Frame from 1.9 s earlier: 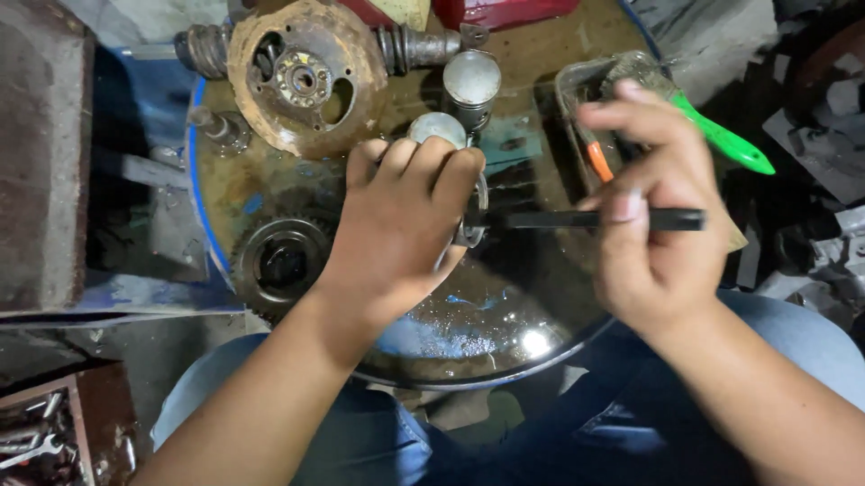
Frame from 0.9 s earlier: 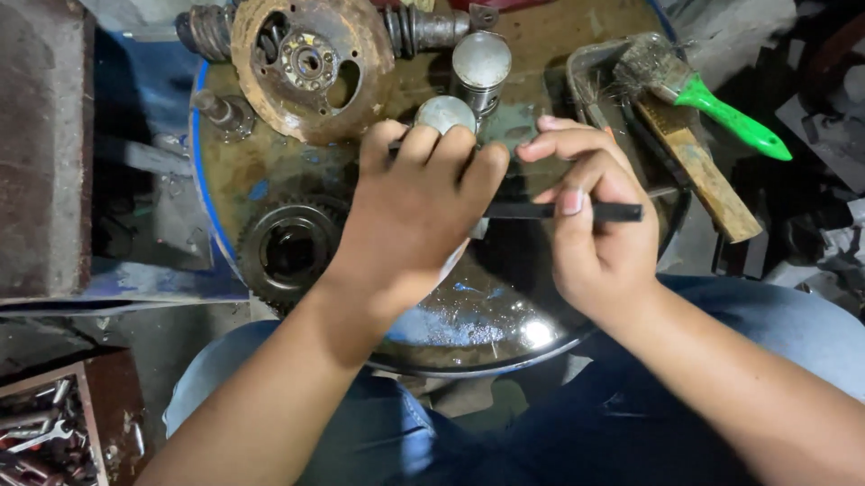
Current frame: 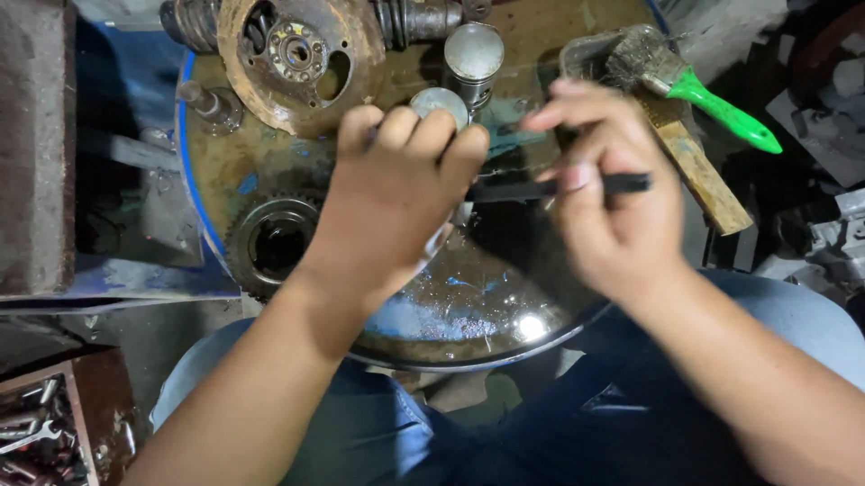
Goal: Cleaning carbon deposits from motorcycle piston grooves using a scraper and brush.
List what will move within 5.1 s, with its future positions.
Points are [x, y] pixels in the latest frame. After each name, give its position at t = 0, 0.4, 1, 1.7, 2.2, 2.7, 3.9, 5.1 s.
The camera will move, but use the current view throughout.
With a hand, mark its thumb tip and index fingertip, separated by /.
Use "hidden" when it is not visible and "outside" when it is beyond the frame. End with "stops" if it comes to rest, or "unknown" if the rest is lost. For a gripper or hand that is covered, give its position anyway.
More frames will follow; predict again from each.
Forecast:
aluminium piston: [451, 216] [451, 206] [454, 211] [475, 221] [472, 233] [476, 220] [462, 209] [461, 199]
flat black scraper blade: [543, 189] [550, 185] [605, 188] [570, 195] [552, 206] [598, 209] [597, 180] [555, 185]
left hand: [429, 181]/[468, 144] [417, 198]/[465, 141] [438, 202]/[465, 133] [449, 229]/[485, 143] [455, 222]/[486, 155] [455, 231]/[485, 155] [422, 195]/[476, 136] [428, 211]/[466, 141]
right hand: [585, 161]/[561, 182] [587, 155]/[564, 180] [667, 159]/[628, 178] [625, 168]/[593, 191] [597, 177]/[570, 203] [641, 179]/[599, 202] [647, 148]/[606, 176] [604, 156]/[568, 179]

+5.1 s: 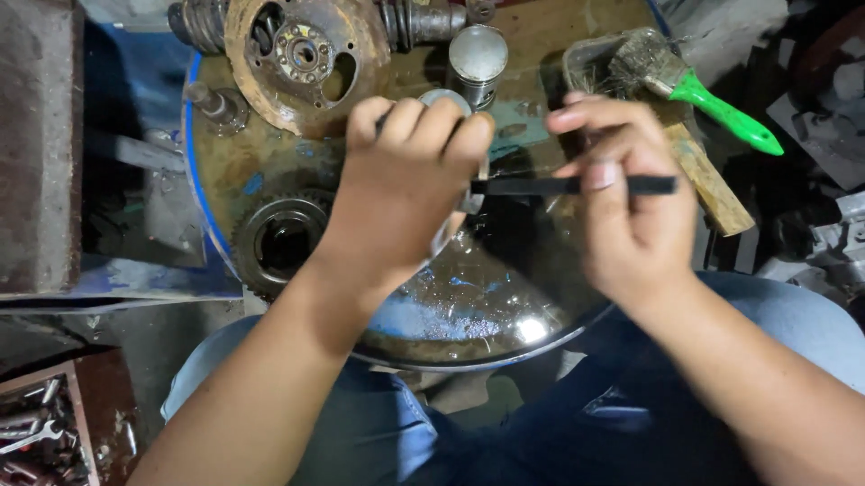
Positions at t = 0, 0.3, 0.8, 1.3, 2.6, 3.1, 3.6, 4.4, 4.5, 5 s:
aluminium piston: [466, 200] [472, 208] [458, 190] [438, 215] [448, 234] [436, 219] [440, 219] [439, 171] [446, 175] [448, 188]
flat black scraper blade: [561, 186] [541, 204] [529, 214] [515, 232] [531, 212] [528, 196] [560, 196] [681, 109] [688, 106] [724, 106]
left hand: [433, 212]/[472, 143] [446, 222]/[488, 143] [441, 209]/[470, 140] [416, 235]/[449, 162] [449, 189]/[471, 156] [409, 178]/[461, 146] [403, 176]/[467, 145] [425, 171]/[459, 145] [426, 167]/[469, 153] [460, 181]/[491, 191]
right hand: [609, 158]/[573, 181] [577, 183]/[547, 198] [558, 203]/[531, 210] [541, 221]/[519, 230] [578, 191]/[547, 221] [575, 179]/[547, 200] [597, 179]/[572, 202] [837, 95]/[786, 83] [848, 92]/[790, 66] outside/[846, 52]

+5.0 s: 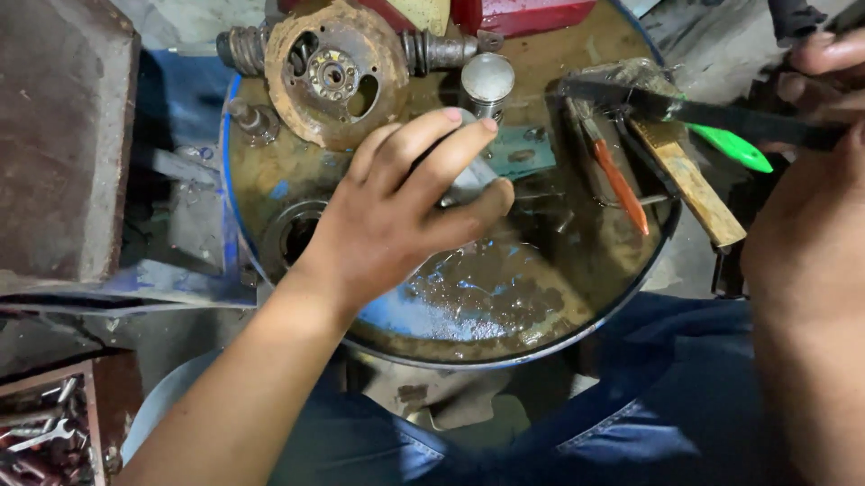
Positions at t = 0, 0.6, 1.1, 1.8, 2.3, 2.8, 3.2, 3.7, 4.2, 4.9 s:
aluminium piston: [462, 186] [463, 181] [451, 215] [467, 251] [471, 264] [487, 263] [508, 273] [510, 270] [505, 264] [502, 273]
flat black scraper blade: [710, 115] [730, 123] [723, 147] [631, 255] [567, 268] [583, 282] [596, 303] [637, 275] [608, 269] [592, 244]
left hand: [474, 181]/[502, 188] [457, 177]/[505, 183] [455, 245]/[456, 172] [486, 266]/[466, 212] [487, 265]/[468, 223] [510, 272]/[492, 223] [524, 276]/[517, 229] [521, 292]/[521, 228] [516, 293]/[513, 224] [511, 296]/[512, 231]
right hand: outside/[814, 69] [820, 111]/[782, 112] [775, 121]/[746, 167] [653, 246]/[631, 262] [582, 244]/[584, 280] [603, 276]/[596, 286] [595, 308]/[594, 290] [640, 267]/[621, 266] [609, 270]/[588, 260] [612, 216]/[597, 243]

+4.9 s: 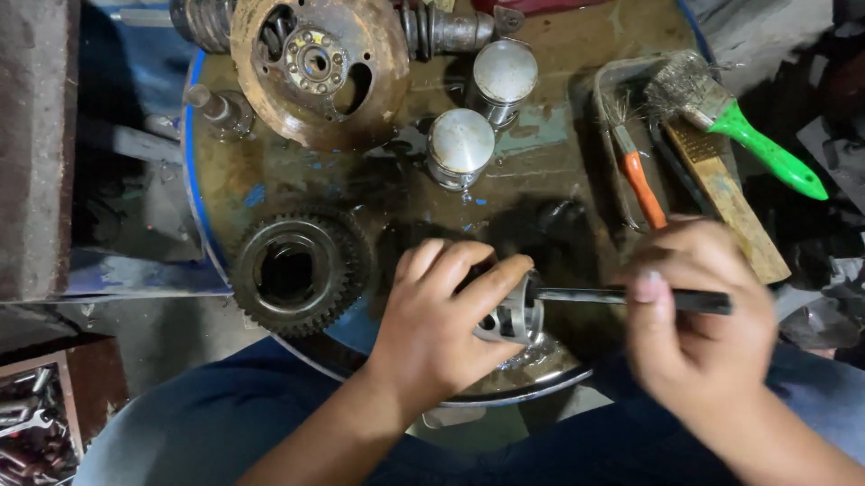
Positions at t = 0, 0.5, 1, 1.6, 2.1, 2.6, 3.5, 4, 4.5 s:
aluminium piston: [508, 309] [497, 302] [499, 302] [498, 302] [496, 301] [493, 300] [504, 309] [501, 308] [497, 302]
flat black scraper blade: [619, 296] [631, 288] [645, 286] [625, 289] [652, 287] [583, 298] [628, 290] [664, 292] [604, 297]
right hand: [649, 270]/[624, 290] [666, 264]/[642, 280] [680, 261]/[648, 281] [662, 268]/[642, 288] [692, 259]/[655, 284] [620, 275]/[599, 292] [667, 264]/[648, 291] [700, 268]/[661, 292] [644, 280]/[624, 297]

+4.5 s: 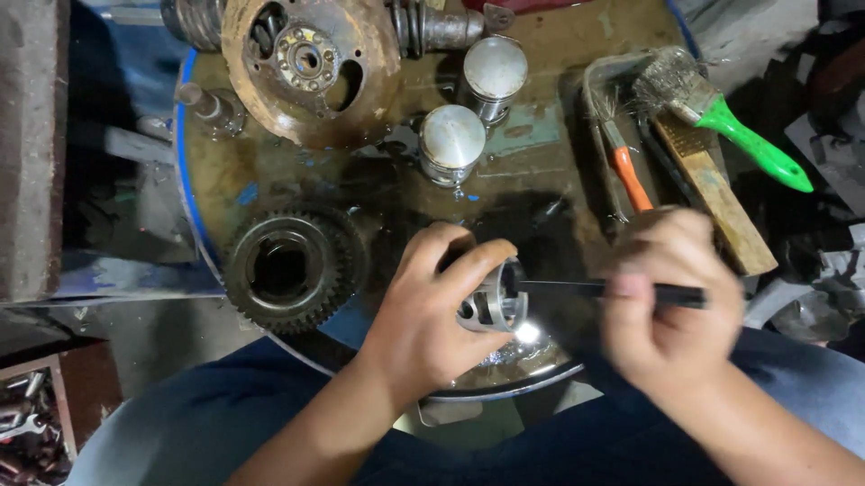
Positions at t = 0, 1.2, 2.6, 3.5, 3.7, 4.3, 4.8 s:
flat black scraper blade: [595, 289] [582, 277] [626, 285] [632, 287] [599, 290] [638, 300] [591, 294]
right hand: [633, 271]/[614, 289] [621, 252]/[598, 274] [664, 258]/[634, 281] [665, 268]/[642, 291] [631, 268]/[628, 283] [667, 275]/[637, 299] [624, 268]/[612, 294]

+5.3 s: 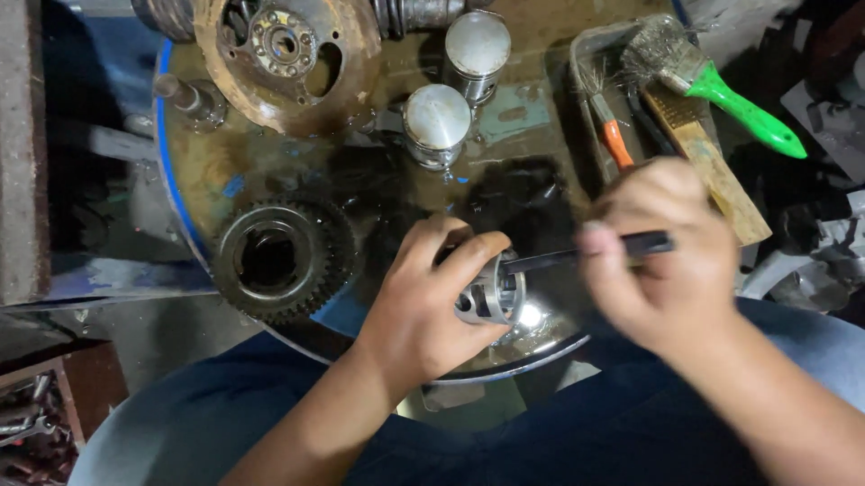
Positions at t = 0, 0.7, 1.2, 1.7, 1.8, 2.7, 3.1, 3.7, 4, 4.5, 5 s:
flat black scraper blade: [570, 255] [571, 249] [583, 241] [598, 233] [621, 232] [619, 233] [635, 233] [566, 257] [630, 245] [575, 257] [567, 255]
left hand: [507, 318]/[507, 247] [509, 318]/[503, 244] [498, 313]/[484, 242] [499, 318]/[478, 252] [501, 318]/[481, 253] [500, 317]/[479, 253] [503, 320]/[481, 254] [508, 329]/[488, 261] stops
right hand: [608, 221]/[605, 249] [603, 213]/[588, 246] [610, 201]/[595, 235] [633, 185]/[615, 229] [673, 181]/[633, 223] [659, 184]/[627, 223] [667, 187]/[636, 226] [593, 218]/[584, 244] [665, 195]/[623, 231] [605, 214]/[573, 243] [595, 216]/[570, 243]

